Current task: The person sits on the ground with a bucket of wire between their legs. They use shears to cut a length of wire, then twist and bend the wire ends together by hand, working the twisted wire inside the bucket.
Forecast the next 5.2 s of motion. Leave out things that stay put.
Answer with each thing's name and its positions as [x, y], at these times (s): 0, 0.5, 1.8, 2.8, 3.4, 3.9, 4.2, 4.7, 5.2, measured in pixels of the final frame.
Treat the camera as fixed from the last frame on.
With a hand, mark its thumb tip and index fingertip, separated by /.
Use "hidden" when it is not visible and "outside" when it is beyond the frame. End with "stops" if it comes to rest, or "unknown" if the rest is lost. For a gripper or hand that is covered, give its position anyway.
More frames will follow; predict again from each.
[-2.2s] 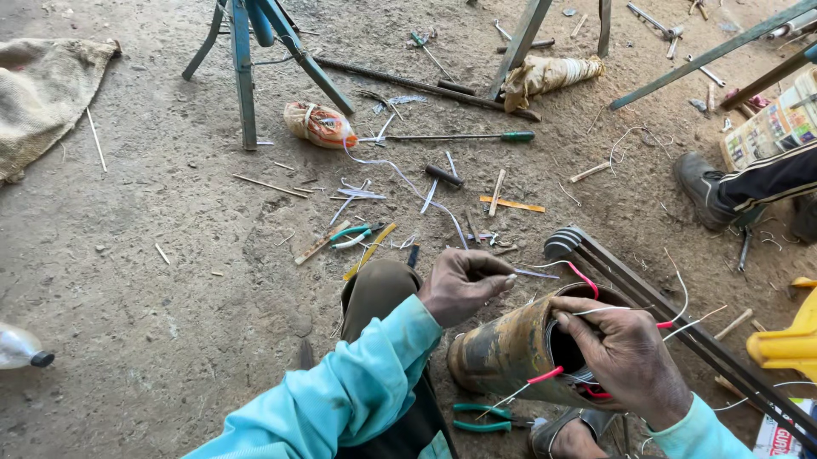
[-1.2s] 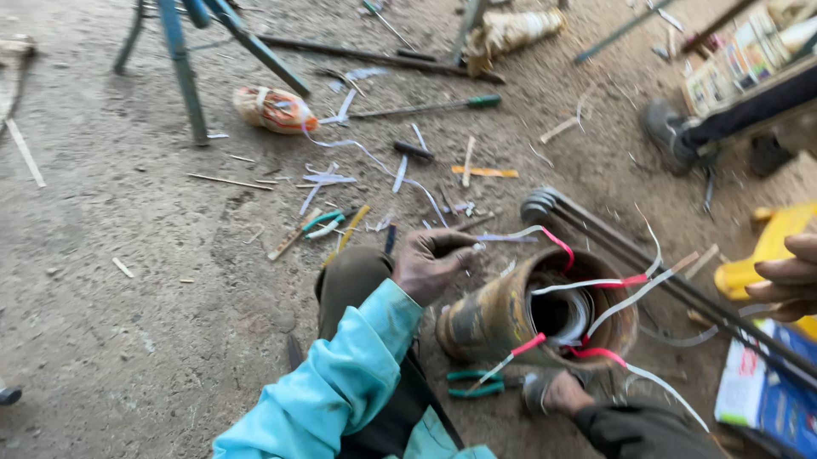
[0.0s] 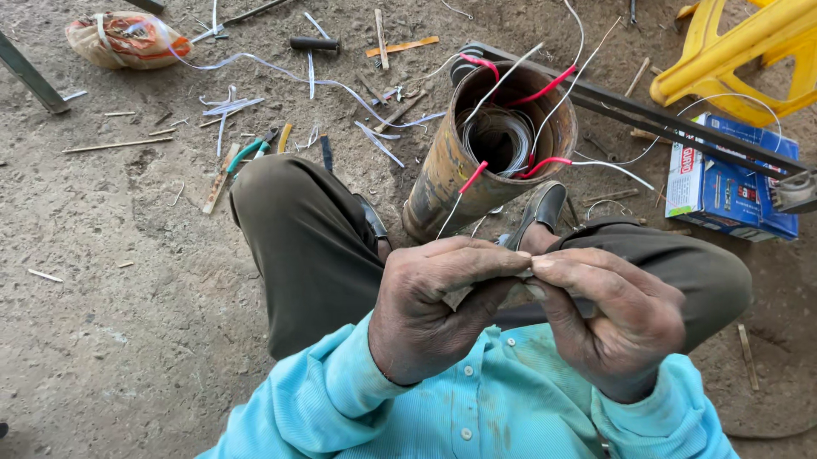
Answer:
small white tape piece: [529, 269] [498, 266] [524, 230] [527, 236] [525, 236] stops
left hand: [519, 284]/[526, 260] [491, 276]/[495, 258] [519, 231]/[521, 218] [528, 236]/[528, 221] [526, 239]/[526, 219] [527, 242]/[534, 212] [526, 241]/[529, 212] [518, 243]/[520, 217] [516, 248]/[520, 235]
right hand: [534, 274]/[550, 263] [506, 271]/[515, 260] [527, 245]/[532, 229] [529, 242]/[528, 235] [534, 247]/[528, 236] [529, 239]/[525, 232] [530, 238]/[525, 236] [526, 250]/[529, 237] [521, 246]/[549, 225]

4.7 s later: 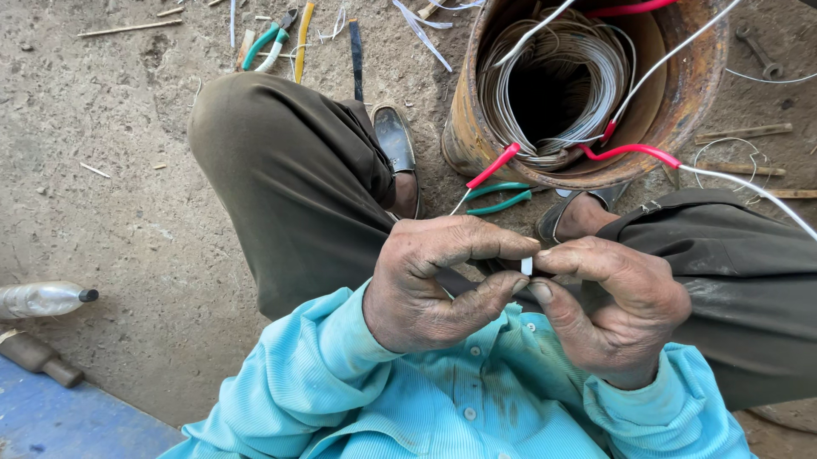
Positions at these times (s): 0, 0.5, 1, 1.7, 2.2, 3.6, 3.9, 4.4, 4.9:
small white tape piece: [526, 265] [524, 269] [524, 288] [529, 285] [523, 288] [536, 303] [532, 295] [542, 290] [484, 200]
white insulated lead wire: [536, 28] [536, 28] [536, 28] [536, 28] [536, 28] [536, 28] [536, 28] [536, 28] [569, 24]
left hand: [517, 281]/[530, 244] [512, 287]/[527, 264] [510, 299]/[531, 288] [514, 299]/[540, 281] [510, 302]/[539, 285] [531, 322]/[521, 301] [525, 320]/[536, 276] [533, 311]/[526, 289] [467, 223]/[461, 200]
right hand: [535, 280]/[546, 259] [526, 278]/[575, 261] [514, 289]/[563, 271] [529, 279]/[570, 273] [516, 285]/[549, 268] [542, 303]/[615, 228] [547, 292]/[622, 226] [546, 287]/[624, 229] [617, 265]/[670, 234]

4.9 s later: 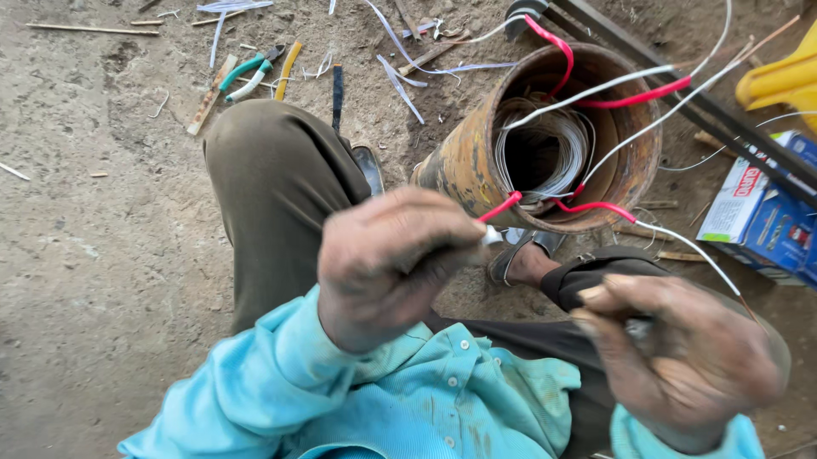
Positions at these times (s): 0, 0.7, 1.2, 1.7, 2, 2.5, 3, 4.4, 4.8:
small white tape piece: [492, 236] [433, 139] [436, 145] [441, 145] [446, 146] [439, 142] hidden [573, 142] [571, 143]
white insulated lead wire: [551, 114] [581, 96] [617, 100] [630, 115] [659, 149] [525, 104] [583, 136] [602, 112] [597, 110]
left hand: [472, 255]/[473, 234] [425, 155]/[424, 137] [424, 159]/[426, 139] [430, 156]/[435, 137] [432, 159]/[437, 140] [431, 156]/[432, 133] [553, 193]/[562, 156] [554, 175]/[583, 132] [554, 181]/[575, 137]
right hand: [585, 302]/[629, 278] [549, 121]/[552, 106] [627, 117]/[625, 123] [700, 125]/[702, 134] outside [594, 131]/[568, 84] [589, 171]/[592, 147] [579, 161]/[602, 127] [581, 164]/[603, 130]

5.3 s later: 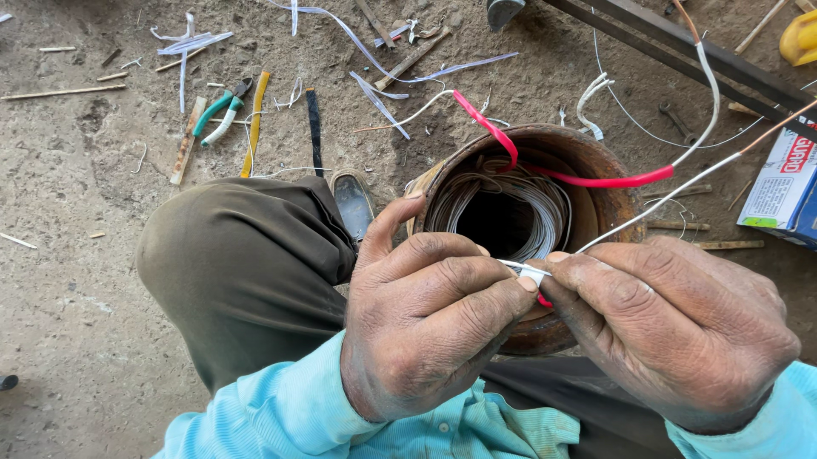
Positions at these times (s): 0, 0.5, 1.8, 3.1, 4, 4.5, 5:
white insulated lead wire: [539, 269] [520, 267] [537, 296] [545, 271] [542, 304] [546, 284] [542, 272]
left hand: [512, 326]/[530, 290] [516, 317]/[527, 282] [528, 263]/[534, 228] [544, 363]/[538, 277] [552, 376]/[516, 284] [515, 288]/[525, 268] [521, 256]/[535, 235]
right hand: [545, 282]/[558, 254] [549, 281]/[557, 263] [551, 290]/[560, 286] [561, 289]/[554, 267] [564, 293]/[557, 276] [548, 300]/[552, 295] [556, 290]/[551, 282]

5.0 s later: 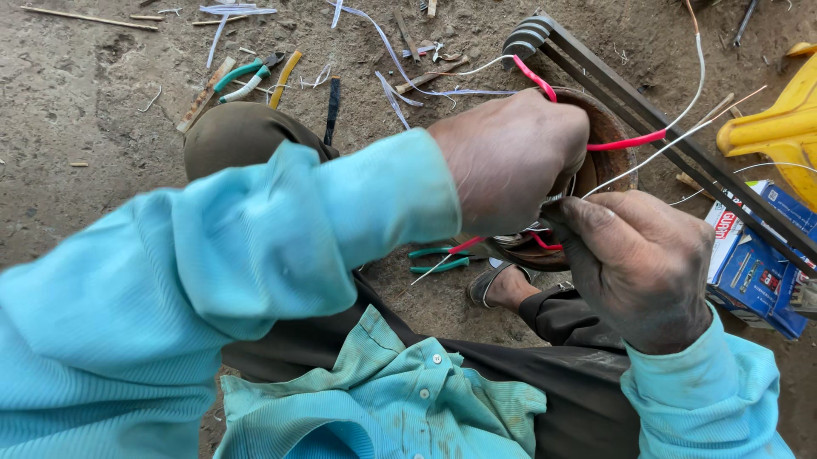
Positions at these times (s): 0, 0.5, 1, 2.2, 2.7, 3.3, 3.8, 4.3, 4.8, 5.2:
white insulated lead wire: [554, 199] [552, 197] [550, 195] [566, 209] [558, 207] [550, 182] [546, 193] [541, 204] [540, 210] [543, 213]
left hand: [535, 189]/[552, 169] [528, 289]/[537, 199] [549, 299]/[539, 199] [539, 203]/[543, 170] [536, 201]/[540, 167] [528, 185]/[537, 161] [518, 218]/[512, 209] [511, 228]/[510, 210] [519, 214]/[525, 190] [524, 185]/[539, 167]
right hand: [564, 215]/[565, 198] [566, 208]/[558, 192] [561, 203]/[555, 188] [556, 221]/[568, 196] [546, 221]/[563, 195] [563, 215]/[552, 190] [561, 194]/[540, 204] [556, 211]/[545, 199] [567, 220]/[550, 198] [548, 228]/[548, 202]

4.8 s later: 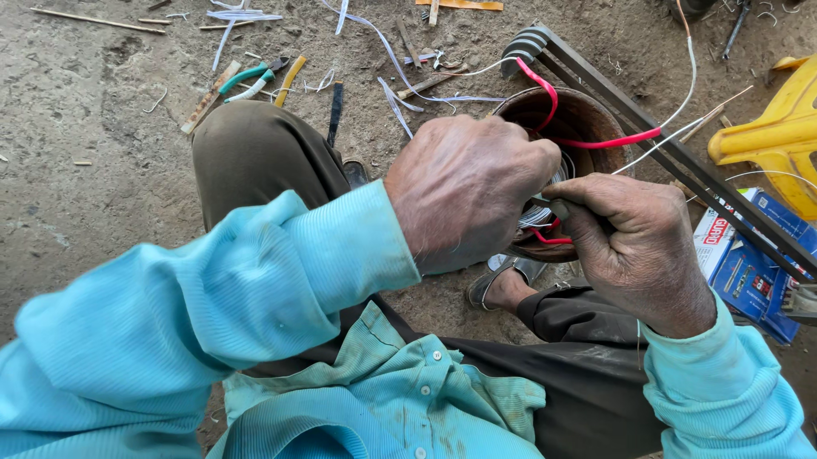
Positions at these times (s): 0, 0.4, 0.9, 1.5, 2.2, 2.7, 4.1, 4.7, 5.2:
white insulated lead wire: [541, 198] [544, 201] [542, 192] [540, 191] [538, 190] [536, 185] [550, 178] hidden hidden
left hand: [521, 201]/[526, 177] [525, 174]/[539, 157] [534, 194]/[544, 155] [508, 209]/[518, 191] [513, 219]/[517, 187] [521, 221]/[550, 164] [533, 173]/[544, 154] [515, 179]/[523, 166] [512, 204]/[512, 181]
right hand: [567, 208]/[550, 186] [548, 216]/[549, 190] [549, 209]/[551, 195] [549, 190]/[536, 190] [545, 196]/[535, 188] [551, 198]/[544, 184] [543, 206]/[542, 190] [553, 204]/[533, 186] [547, 192]/[528, 192]

